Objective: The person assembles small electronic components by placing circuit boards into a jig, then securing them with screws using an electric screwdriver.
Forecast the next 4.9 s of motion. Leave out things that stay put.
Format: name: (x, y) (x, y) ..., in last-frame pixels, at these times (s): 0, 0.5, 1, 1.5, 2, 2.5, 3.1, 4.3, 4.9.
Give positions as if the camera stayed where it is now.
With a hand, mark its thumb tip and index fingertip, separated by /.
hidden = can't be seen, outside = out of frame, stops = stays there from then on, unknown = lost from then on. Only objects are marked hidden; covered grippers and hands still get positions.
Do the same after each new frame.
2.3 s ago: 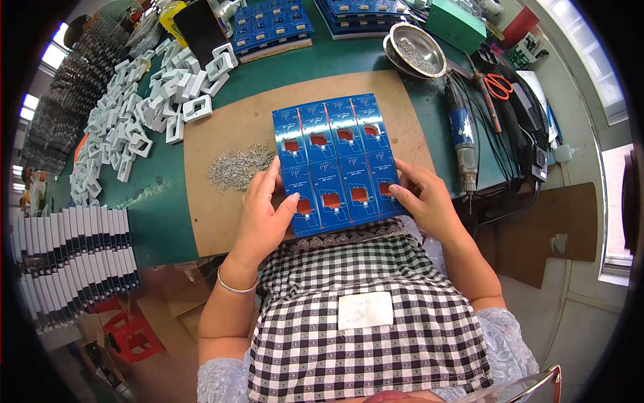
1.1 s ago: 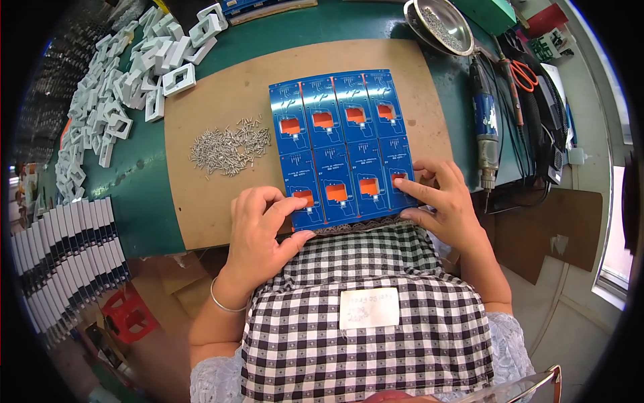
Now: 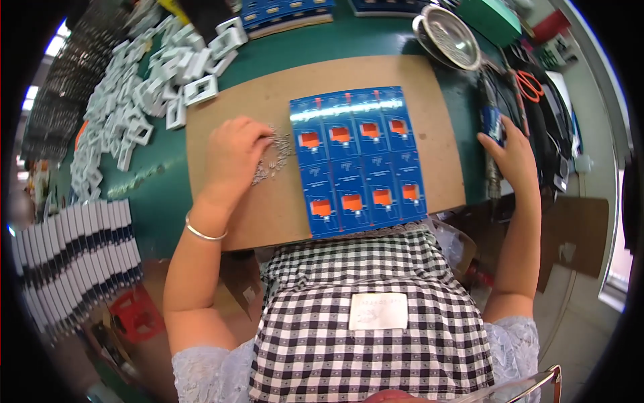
blue and black electric screwdriver: (491, 128) (554, 163) (592, 242) (560, 191) (541, 201) (524, 237) (485, 241) (560, 198) (465, 47)
left hand: (267, 141)/(270, 129) (248, 132)/(251, 124) (252, 150)/(255, 143) (338, 209)/(340, 206) (362, 233)/(362, 226) (370, 231)/(367, 224) (372, 232)/(375, 224) (364, 222)/(368, 205) (276, 145)/(277, 140)
right hand: (484, 134)/(502, 112) (569, 165)/(549, 140) (607, 255)/(618, 191) (585, 209)/(552, 126) (574, 215)/(555, 137) (514, 309)/(545, 180) (442, 305)/(492, 185) (582, 221)/(574, 121) (523, 94)/(477, 26)

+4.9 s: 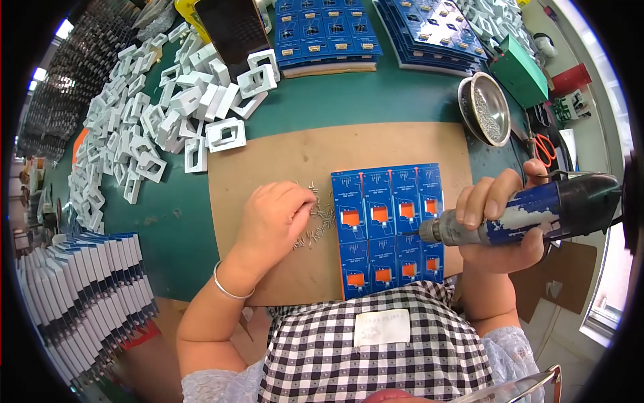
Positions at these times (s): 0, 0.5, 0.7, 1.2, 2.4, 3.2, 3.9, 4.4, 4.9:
blue and black electric screwdriver: (523, 215) (513, 201) (516, 207) (519, 207) (503, 218) (455, 187) (526, 193) (509, 218) (491, 247)
left hand: (305, 205)/(307, 201) (316, 211)/(322, 207) (317, 215)/(325, 207) (346, 214)/(349, 207) (368, 220)/(366, 211) (326, 185)/(329, 176) (342, 225)/(342, 218) (346, 223)/(350, 216) (353, 223)/(355, 220)
right hand: (545, 241)/(529, 148) (532, 219)/(507, 133) (531, 231)/(513, 144) (532, 226)/(510, 145) (443, 282)/(463, 146) (397, 232)/(414, 143) (544, 214)/(509, 116) (500, 253)/(483, 130) (437, 316)/(458, 156)

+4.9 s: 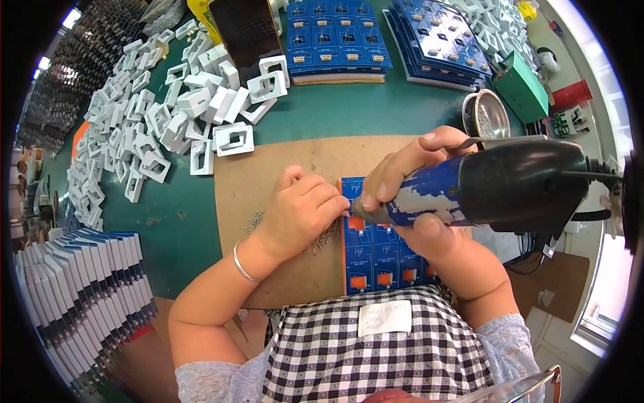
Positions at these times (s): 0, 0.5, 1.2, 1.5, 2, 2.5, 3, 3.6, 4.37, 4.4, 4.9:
blue and black electric screwdriver: (453, 191) (435, 205) (432, 165) (496, 181) (524, 207) (520, 205) (520, 209) (500, 207) (485, 180) (487, 179) (538, 216)
left hand: (338, 207)/(340, 204) (337, 207)/(338, 203) (311, 196)/(320, 192) (302, 197)/(304, 199) (293, 223)/(298, 217) (361, 220)/(360, 215) (368, 211)/(369, 208) (371, 211)/(371, 206) (301, 196)/(309, 190) (302, 197)/(310, 192) (377, 212)/(384, 205)
right hand: (420, 247)/(421, 132) (378, 253)/(393, 155) (387, 210)/(391, 128) (498, 189)/(480, 125) (540, 227)/(519, 154) (525, 220)/(509, 151) (511, 239)/(511, 152) (454, 237)/(472, 154) (467, 200)/(465, 142) (482, 191)/(473, 139) (548, 232)/(540, 172)

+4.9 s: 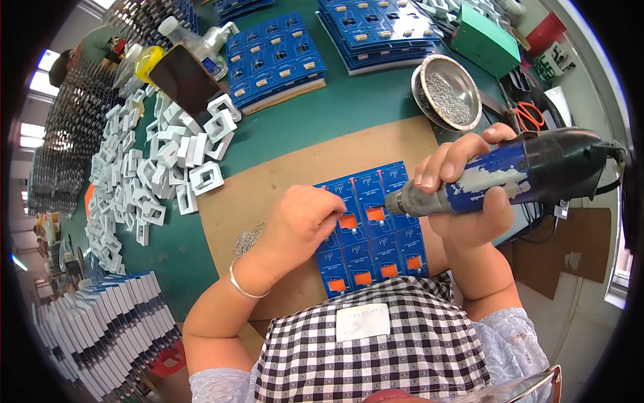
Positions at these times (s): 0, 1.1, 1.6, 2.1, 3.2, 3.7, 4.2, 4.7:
blue and black electric screwdriver: (493, 177) (480, 173) (472, 175) (450, 183) (459, 151) (502, 175) (471, 183) (442, 193)
left hand: (335, 214)/(337, 206) (345, 212)/(348, 207) (347, 209)/(352, 202) (348, 211)/(353, 201) (275, 219)/(275, 216) (351, 206)/(354, 201) (353, 214)/(359, 200) (359, 208)/(363, 199)
right hand: (509, 194)/(486, 120) (478, 185)/(464, 122) (447, 190)/(452, 122) (398, 217)/(419, 134) (465, 149)/(450, 109) (506, 186)/(493, 127) (428, 209)/(449, 136) (391, 222)/(411, 155)

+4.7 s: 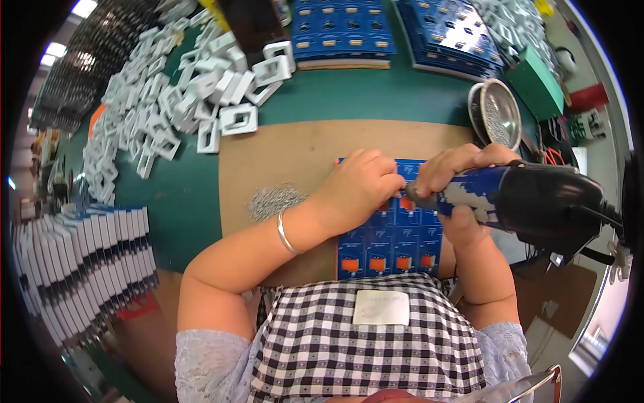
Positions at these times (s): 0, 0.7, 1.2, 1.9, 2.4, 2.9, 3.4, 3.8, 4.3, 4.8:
blue and black electric screwdriver: (493, 196) (503, 157) (545, 209) (517, 194) (519, 195) (506, 185) (533, 185) (544, 214) (539, 206) (518, 190)
left hand: (389, 195)/(395, 188) (296, 185)/(292, 183) (398, 196)/(401, 190) (404, 192)/(407, 183) (409, 193)/(416, 181) (283, 180)/(283, 173) (297, 184)/(295, 178) (404, 192)/(412, 186) (402, 193)/(411, 185) (403, 192)/(407, 182)
right hand: (438, 212)/(476, 155) (503, 162)/(497, 119) (554, 219)/(552, 175) (478, 198)/(512, 152) (492, 203)/(510, 146) (485, 203)/(489, 133) (547, 187)/(538, 153) (551, 222)/(549, 181) (521, 211)/(537, 166) (478, 197)/(506, 147)

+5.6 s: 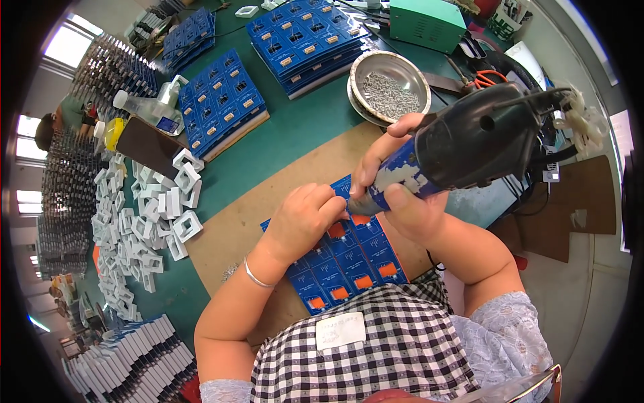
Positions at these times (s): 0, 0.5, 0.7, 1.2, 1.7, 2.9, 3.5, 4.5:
blue and black electric screwdriver: (420, 166) (384, 181) (360, 175) (487, 155) (460, 160) (418, 142) (507, 202) (505, 210)
left hand: (342, 215)/(335, 208) (341, 212)/(338, 204) (312, 198)/(312, 189) (353, 209)/(355, 201) (359, 205)/(355, 198) (231, 262)/(230, 254) (237, 266)/(235, 265) (366, 237)/(367, 231)
right hand: (378, 195)/(391, 124) (341, 223)/(348, 154) (313, 225)/(301, 168) (482, 159)/(475, 112) (423, 179)/(432, 118) (430, 151)/(396, 91) (521, 217)/(502, 146) (517, 223)/(500, 165)

